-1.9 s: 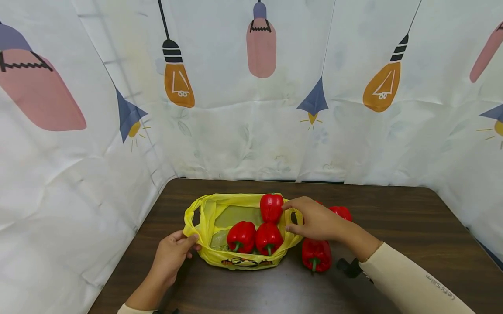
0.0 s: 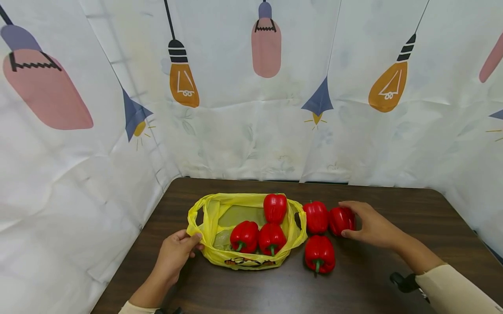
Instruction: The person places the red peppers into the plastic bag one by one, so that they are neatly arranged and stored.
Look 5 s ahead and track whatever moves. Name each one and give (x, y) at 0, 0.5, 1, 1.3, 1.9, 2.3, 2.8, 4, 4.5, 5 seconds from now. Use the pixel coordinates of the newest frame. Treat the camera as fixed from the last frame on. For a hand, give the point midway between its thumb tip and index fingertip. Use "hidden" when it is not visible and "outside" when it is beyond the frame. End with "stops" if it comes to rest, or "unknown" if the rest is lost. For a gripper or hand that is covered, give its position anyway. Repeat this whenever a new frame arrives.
red bell pepper: (342, 221) (342, 221) (344, 221) (346, 217) (333, 206) (317, 203) (301, 199) (273, 199) (264, 200) (257, 201)
right hand: (335, 220) (340, 223) (341, 223) (343, 219) (331, 209) (315, 206) (299, 202) (267, 199) (257, 200) (249, 202)

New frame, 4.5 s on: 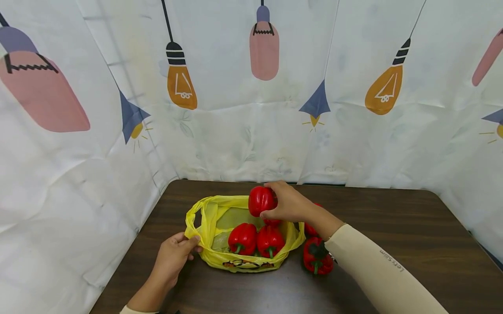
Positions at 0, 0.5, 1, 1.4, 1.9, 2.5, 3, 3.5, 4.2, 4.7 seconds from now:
red bell pepper: (263, 201) (255, 203) (252, 205) (253, 208) (253, 211) stops
right hand: (255, 202) (247, 204) (245, 206) (246, 209) (248, 211) (257, 213) (270, 221) (289, 230) (312, 242) (315, 253)

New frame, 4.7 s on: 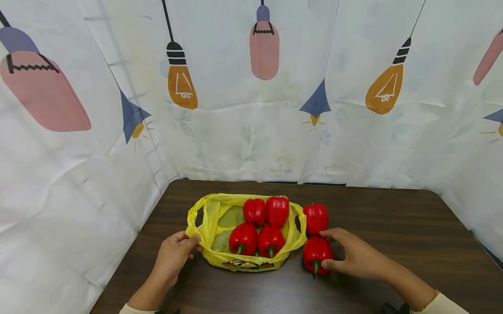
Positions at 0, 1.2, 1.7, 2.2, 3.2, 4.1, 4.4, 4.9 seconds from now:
red bell pepper: (317, 256) (316, 261) (316, 261) (312, 243) (286, 224) (261, 217) (253, 218) (242, 219)
right hand: (315, 252) (314, 259) (311, 261) (308, 245) (280, 226) (253, 220) (246, 219) (234, 220)

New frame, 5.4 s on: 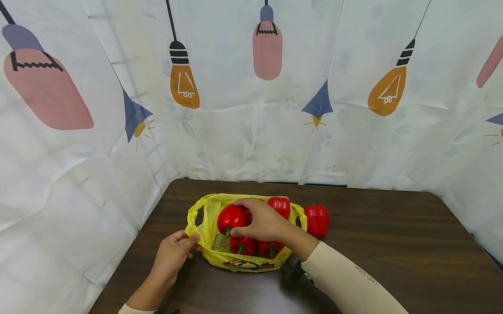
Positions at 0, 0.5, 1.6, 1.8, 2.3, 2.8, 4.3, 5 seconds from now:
red bell pepper: (232, 221) (224, 222) (219, 233) stops
right hand: (224, 221) (215, 223) (213, 234) (221, 230) (245, 219) (270, 212) (311, 223) (317, 216)

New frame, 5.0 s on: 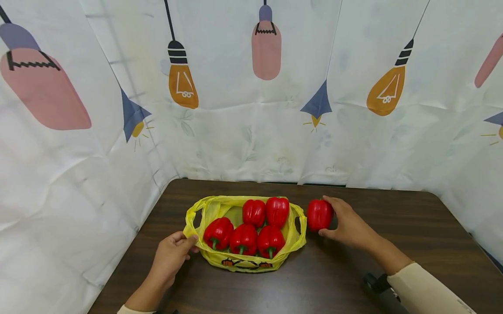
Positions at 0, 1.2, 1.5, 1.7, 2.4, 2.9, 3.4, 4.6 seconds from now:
red bell pepper: (319, 215) (291, 197) (280, 196) (273, 196) (256, 198) (243, 199) (233, 199) (226, 204)
right hand: (316, 216) (284, 200) (273, 198) (266, 198) (246, 197) (233, 199) (223, 199) (220, 204)

